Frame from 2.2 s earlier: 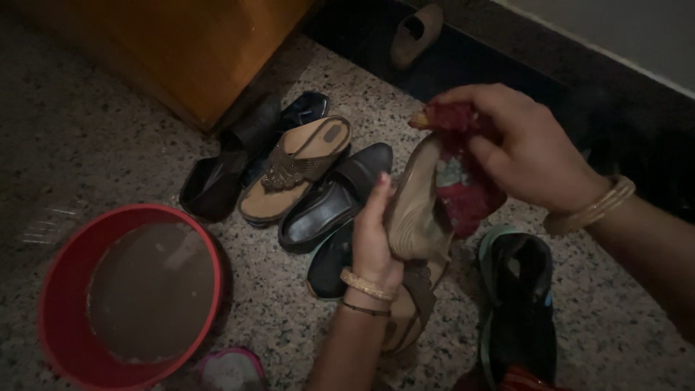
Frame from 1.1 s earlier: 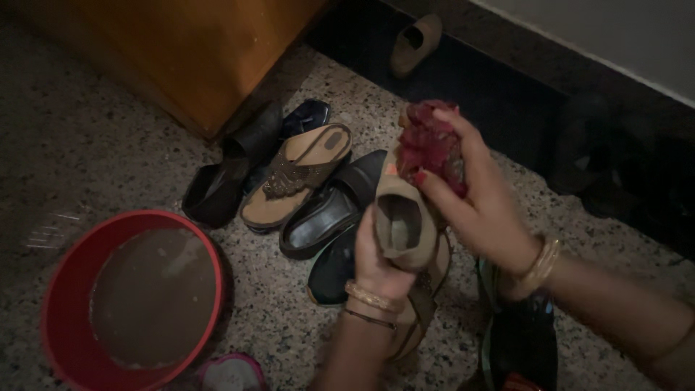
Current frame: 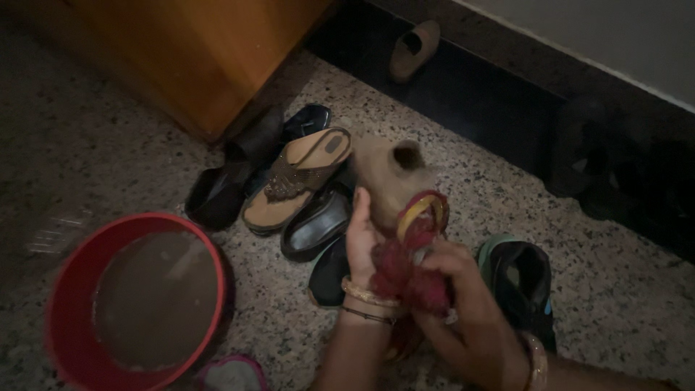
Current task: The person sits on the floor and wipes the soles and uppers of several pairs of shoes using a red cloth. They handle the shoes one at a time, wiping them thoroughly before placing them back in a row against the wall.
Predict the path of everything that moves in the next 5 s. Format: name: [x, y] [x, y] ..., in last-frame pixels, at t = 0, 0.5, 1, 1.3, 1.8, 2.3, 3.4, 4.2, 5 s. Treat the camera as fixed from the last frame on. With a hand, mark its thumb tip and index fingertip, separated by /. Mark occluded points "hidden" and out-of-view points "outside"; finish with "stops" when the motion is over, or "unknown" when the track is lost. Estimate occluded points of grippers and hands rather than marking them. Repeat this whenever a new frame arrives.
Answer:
beige slip-on shoe: [391, 182] [427, 154] [441, 200] [432, 163] [437, 221] [441, 222] [435, 229] [446, 215] [429, 183]
red cloth: [413, 258] [399, 202] [476, 114] [413, 185] [424, 158] [436, 155] [421, 165] [476, 126] [489, 164]
left hand: [358, 190]/[393, 178] [371, 195]/[404, 176] [388, 184]/[417, 163] [363, 193]/[402, 178] [389, 195]/[415, 177] [390, 191]/[415, 179] [381, 194]/[400, 178] [384, 197]/[420, 202] [380, 195]/[401, 171]
right hand: [422, 306]/[427, 265] [411, 257]/[384, 232] [472, 134]/[473, 78] [417, 239]/[397, 197] [421, 185]/[417, 133] [435, 183]/[431, 132] [425, 203]/[411, 150] [472, 139]/[479, 89] [495, 142]/[508, 101]

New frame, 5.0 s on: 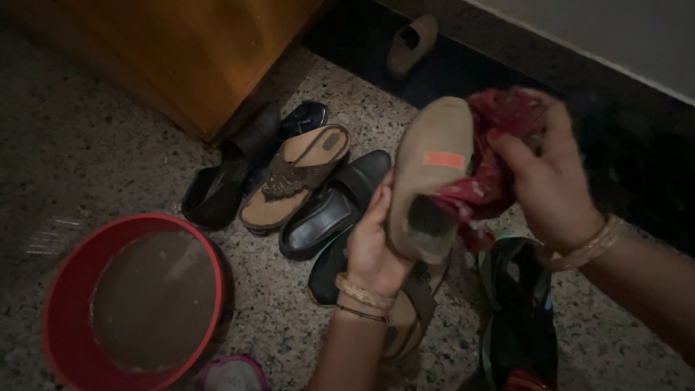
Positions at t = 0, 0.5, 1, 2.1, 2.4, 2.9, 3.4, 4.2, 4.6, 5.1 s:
beige slip-on shoe: [432, 177] [381, 172] [408, 203] [384, 171] [410, 176] [424, 182] [398, 150] [384, 46] [372, 52] [387, 36]
red cloth: [494, 157] [548, 92] [450, 145] [411, 234] [453, 192] [471, 191] [471, 196] [471, 205] stops
left hand: [382, 190]/[404, 165] [347, 193]/[364, 168] [380, 199]/[411, 188] [356, 195]/[384, 184] [373, 186]/[400, 176] [380, 193]/[403, 176] [365, 161]/[372, 143] [393, 92]/[368, 60] [360, 86]/[351, 62] [379, 67]/[356, 54]
right hand: [500, 136]/[514, 94] [549, 92]/[552, 59] [455, 171]/[462, 112] [415, 285]/[426, 234] [456, 220]/[475, 166] [476, 187]/[486, 156] [447, 172]/[442, 127] [393, 96]/[393, 48] [390, 92]/[388, 48] [411, 75]/[427, 38]

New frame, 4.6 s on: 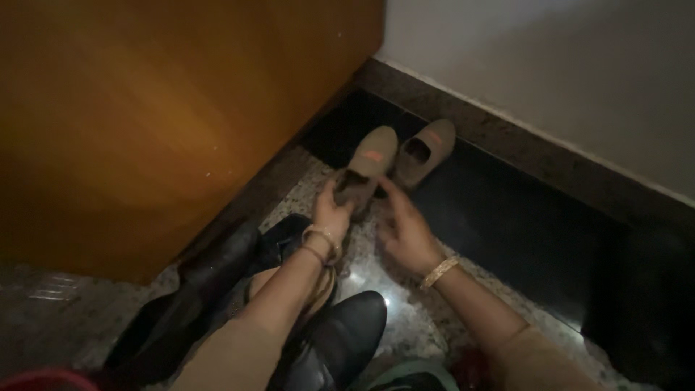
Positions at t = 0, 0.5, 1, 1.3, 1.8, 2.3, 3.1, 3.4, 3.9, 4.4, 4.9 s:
beige slip-on shoe: [367, 168] [386, 149] [386, 138] [388, 130] [385, 127] stops
beige slip-on shoe: [425, 152] [433, 153] [420, 151] [415, 152] [418, 142] [411, 137] stops
dark gray shoe: [630, 292] [630, 292] [630, 292] [630, 292] [630, 292] [630, 292] [630, 292] [635, 289] [495, 217] [450, 177] [444, 176]
dark gray shoe: [693, 336] [693, 336] [693, 336] [693, 336] [693, 336] [693, 336] [693, 336] outside [559, 249] [506, 199] [488, 204]
left hand: [354, 199]/[345, 171] [378, 175]/[351, 161] [382, 173]/[357, 153] [369, 163]/[360, 140] [373, 172]/[354, 141] [356, 179]/[327, 152] [671, 386]/outside [630, 367]/[627, 341] [481, 273]/[481, 249] [422, 221]/[424, 204] [426, 227]/[425, 201]
right hand: [384, 225]/[383, 175] [413, 197]/[434, 157] [399, 189]/[411, 167] [397, 186]/[407, 155] [398, 177]/[410, 144] [432, 235]/[441, 197] outside outside [551, 310]/[564, 296] [468, 248]/[477, 234] [457, 258]/[508, 211]

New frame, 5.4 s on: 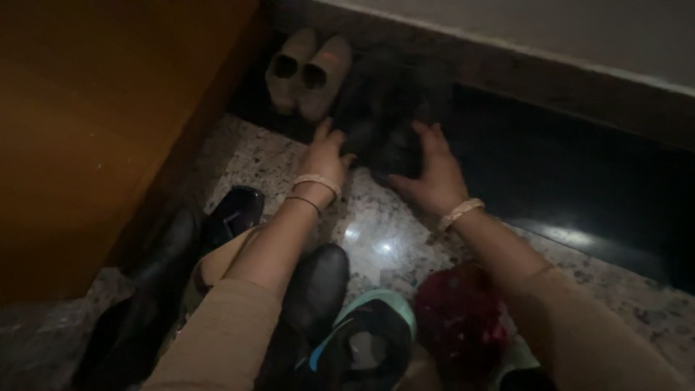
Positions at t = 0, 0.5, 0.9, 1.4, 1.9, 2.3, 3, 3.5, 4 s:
beige slip-on shoe: [289, 70] [289, 70] [289, 70] [289, 70] [282, 53] [277, 50] [266, 63] stops
beige slip-on shoe: [324, 77] [324, 77] [324, 77] [324, 77] [318, 66] [307, 71] [300, 73] stops
dark gray shoe: [367, 106] [356, 103] [354, 106] [351, 101] stops
dark gray shoe: [415, 119] [403, 117] [398, 118] [406, 114] [406, 114] [400, 114] [393, 110] stops
left hand: [349, 158]/[343, 139] [337, 172]/[328, 124] [329, 169]/[320, 125] [322, 122]/[288, 86] [307, 99]/[304, 80] [292, 105]/[285, 95] [432, 207]/[431, 153] [565, 256]/[574, 194] [535, 259]/[536, 199]
right hand: [388, 181]/[418, 121] [392, 183]/[414, 117] [392, 177]/[405, 120] [376, 174]/[386, 128] [381, 173]/[391, 144] [383, 172]/[390, 150] [506, 208]/[527, 160] outside outside

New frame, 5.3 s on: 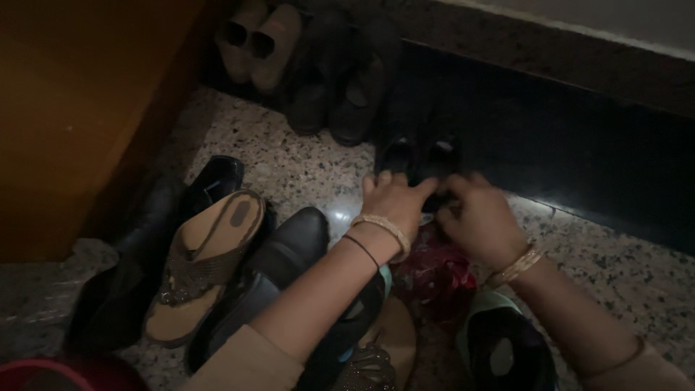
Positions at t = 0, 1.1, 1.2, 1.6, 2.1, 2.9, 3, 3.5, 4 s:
dark gray shoe: [317, 72] [330, 86] [342, 96] [389, 107] [390, 90] [375, 101] stops
dark gray shoe: [365, 81] [381, 82] [393, 84] [442, 101] [452, 95] [439, 88] [434, 94] stops
pair of small black shoes: [421, 147] [242, 127] [259, 115] [314, 84] [326, 69] [322, 65] [316, 68] stops
left hand: [398, 229]/[430, 182] [253, 194]/[245, 164] [274, 174]/[265, 148] [317, 133]/[314, 120] [332, 124]/[315, 73] [337, 125]/[273, 90] [337, 125]/[273, 89] [338, 122]/[279, 85] [368, 154]/[298, 90]
right hand: [445, 217]/[443, 189] [338, 137]/[360, 119] [355, 140]/[378, 121] [383, 136]/[410, 123] [372, 141]/[393, 128] [400, 133]/[420, 93] [420, 118]/[452, 77] [428, 107]/[464, 87] [433, 100]/[474, 84]

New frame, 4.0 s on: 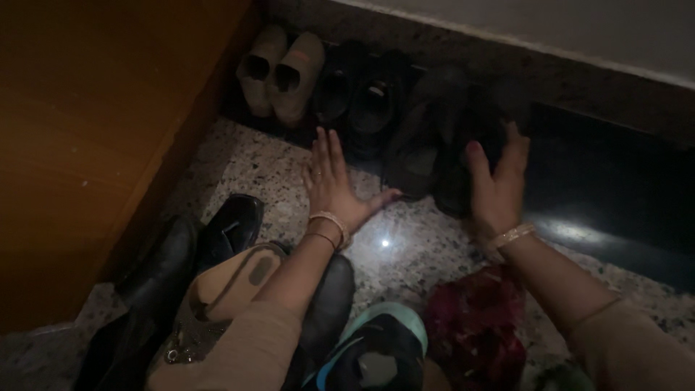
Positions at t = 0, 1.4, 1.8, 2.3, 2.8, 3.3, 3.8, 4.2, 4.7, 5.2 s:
red cloth: [476, 326] [435, 307] outside outside outside outside outside [510, 385] outside outside
dark gray shoe: [483, 141] [455, 136] stops
black sneaker with mint trim: [371, 353] [355, 336] [349, 360] [330, 381] outside outside stops
left hand: [400, 195]/[328, 127] [368, 380]/[333, 325] outside/[365, 386] outside/[361, 387] outside outside outside outside/[577, 382] outside outside
right hand: [476, 143]/[519, 124] [447, 348]/[441, 304] outside/[459, 390] outside outside outside/[476, 389] outside/[482, 386] outside/[635, 338] outside outside

